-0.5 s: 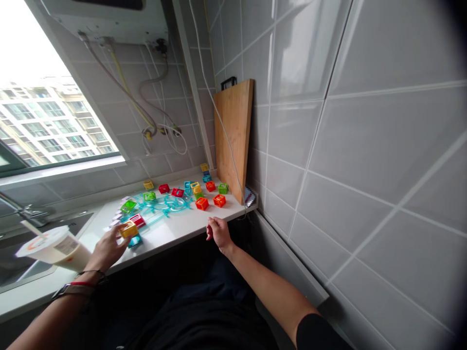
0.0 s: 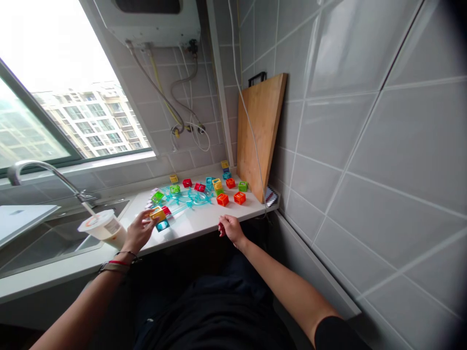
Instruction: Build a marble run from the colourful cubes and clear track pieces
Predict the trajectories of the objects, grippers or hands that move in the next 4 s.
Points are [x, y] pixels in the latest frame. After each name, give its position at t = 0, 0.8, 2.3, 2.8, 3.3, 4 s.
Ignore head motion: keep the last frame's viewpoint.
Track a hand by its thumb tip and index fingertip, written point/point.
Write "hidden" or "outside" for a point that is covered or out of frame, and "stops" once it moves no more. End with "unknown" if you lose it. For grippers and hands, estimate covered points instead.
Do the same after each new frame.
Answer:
yellow cube: [158, 216] [161, 220] hidden [181, 209] [178, 212] [183, 212]
teal cube: [162, 225] [164, 230] hidden [185, 221] [185, 223] [189, 224]
right hand: [220, 216]/[220, 226] [174, 229]/[174, 217] [194, 208]/[193, 211] [195, 205]/[194, 209] [199, 202]/[198, 205] [199, 201]/[199, 204]

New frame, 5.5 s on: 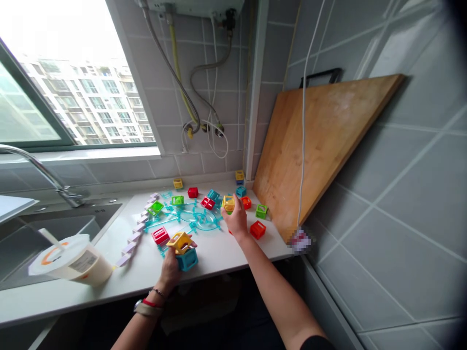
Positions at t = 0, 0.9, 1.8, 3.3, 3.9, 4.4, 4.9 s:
yellow cube: [180, 243] [173, 244] [179, 242] [177, 240] [179, 238] [174, 243] [169, 248]
teal cube: [188, 259] [186, 262] [191, 263] [189, 262] [189, 257] [184, 262] [178, 269]
yellow cube: [228, 203] [223, 205] [203, 228] [206, 237] [211, 236] [215, 241] [210, 239]
green cube: hidden [214, 212] [194, 233] [196, 236] [193, 240] stops
left hand: [178, 241]/[190, 238] [167, 242]/[190, 234] [175, 242]/[194, 234] [170, 241]/[193, 235] [176, 238]/[193, 235] unknown
right hand: [225, 208]/[234, 194] [222, 206]/[227, 197] [201, 234]/[209, 217] [205, 232]/[213, 230] [211, 230]/[214, 231] [219, 233]/[217, 229] [214, 239]/[218, 232]

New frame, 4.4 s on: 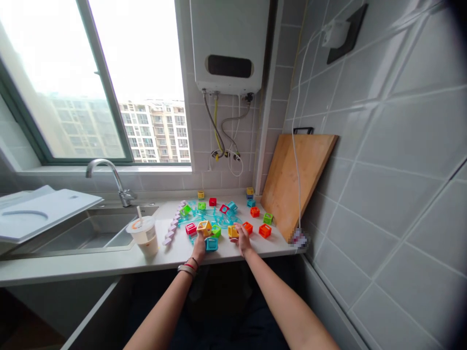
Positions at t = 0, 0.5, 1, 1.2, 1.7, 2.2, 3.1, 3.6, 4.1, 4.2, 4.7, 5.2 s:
yellow cube: [205, 230] [202, 232] [211, 231] [214, 231] [215, 231] [217, 232] [218, 232] [221, 231] [221, 231] [221, 231] [224, 228] [224, 227]
teal cube: [211, 245] [207, 247] [213, 249] [216, 246] [216, 246] [218, 248] [217, 249] [218, 252] [218, 252] [218, 252] [215, 249] [201, 218]
right hand: [237, 226]/[234, 225] [233, 229]/[235, 227] [229, 235]/[229, 228] [229, 236]/[228, 228] [228, 237]/[227, 229] [226, 240]/[226, 230] [226, 239]/[227, 230] [231, 232]/[232, 227] [232, 231]/[232, 227] [232, 231]/[232, 227] [235, 228]/[234, 227] [236, 227]/[233, 227]

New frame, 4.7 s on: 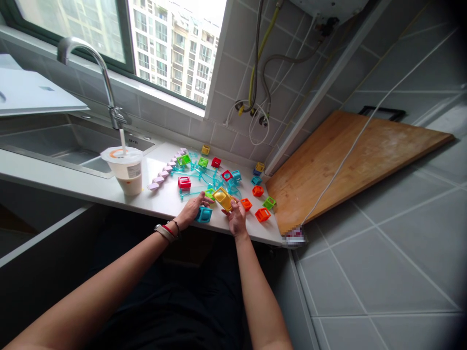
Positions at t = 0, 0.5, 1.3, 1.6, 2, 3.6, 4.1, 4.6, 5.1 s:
yellow cube: [221, 196] [221, 196] [221, 195] [221, 195] [218, 200] hidden hidden hidden [206, 209]
teal cube: [204, 214] [198, 175] [198, 183] [196, 183] stops
yellow cube: [228, 203] [230, 204] [230, 201] [230, 202] [230, 195] hidden hidden hidden [214, 201]
dark blue cube: [258, 172] [258, 172] [258, 172] [258, 172] [258, 172] [250, 170] [250, 168] [249, 166] [252, 169]
left hand: [206, 192]/[213, 205] [208, 162]/[204, 171] [211, 175]/[204, 177] [217, 175]/[215, 176] [227, 200]/[230, 193] unknown
right hand: [234, 201]/[232, 199] [234, 201]/[231, 198] [234, 199]/[231, 197] [233, 200]/[230, 197] [226, 196]/[227, 188] [254, 169]/[251, 172] unknown

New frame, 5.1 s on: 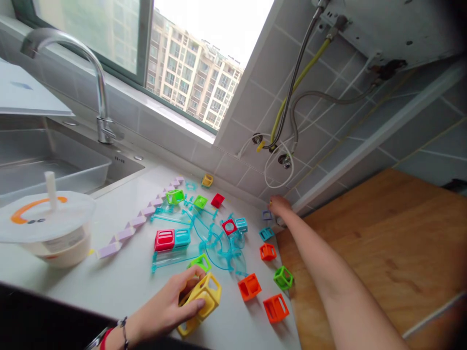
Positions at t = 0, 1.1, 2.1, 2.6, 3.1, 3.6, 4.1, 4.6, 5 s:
yellow cube: [190, 316] [191, 317] [188, 302] [186, 301] [190, 299] [195, 299] [195, 298] [195, 302] [199, 298]
yellow cube: [206, 294] [208, 295] [203, 279] [198, 274] [197, 274] [201, 275] [201, 275] [204, 277] [206, 277]
yellow cube: hidden hidden [251, 216] [233, 302] [229, 307] [229, 306] [227, 312] [219, 305] [223, 307]
left hand: [206, 303]/[206, 292] [208, 303]/[206, 292] [201, 283]/[204, 278] [193, 271]/[200, 268] [194, 276]/[199, 265] [198, 289]/[199, 269] [198, 293]/[200, 265] [204, 294]/[200, 272] [214, 308]/[209, 271]
right hand: [269, 206]/[270, 203] [267, 212]/[272, 209] [250, 217]/[255, 206] [226, 311]/[237, 283] [222, 318]/[230, 288] [220, 321]/[229, 288] [212, 328]/[226, 292] [208, 321]/[218, 285] [214, 317]/[223, 278]

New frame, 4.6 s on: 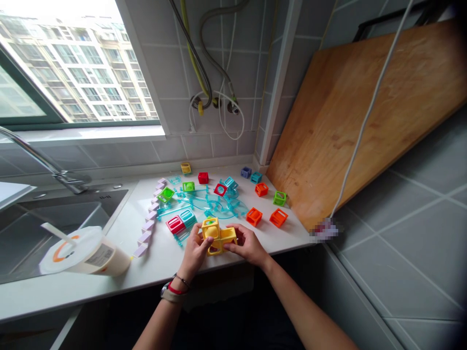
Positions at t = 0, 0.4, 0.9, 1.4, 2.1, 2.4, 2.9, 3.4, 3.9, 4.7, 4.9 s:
yellow cube: [214, 245] [214, 242] [244, 249] stops
yellow cube: [211, 229] [211, 228] [248, 238] stops
left hand: [213, 237]/[208, 229] [223, 239]/[212, 225] [236, 235]/[250, 223] [241, 244]/[249, 230] [240, 243]/[247, 232] [242, 243]/[249, 232] [242, 244]/[250, 231] [241, 245]/[248, 232] stops
right hand: [226, 249]/[226, 229] [227, 244]/[227, 223] [182, 308]/[168, 278] [182, 304]/[165, 290] [190, 292]/[184, 278] [192, 292]/[185, 287] [193, 293]/[181, 283] [192, 294]/[177, 288] [188, 297]/[180, 286] [191, 295]/[185, 291] [192, 295]/[185, 293]

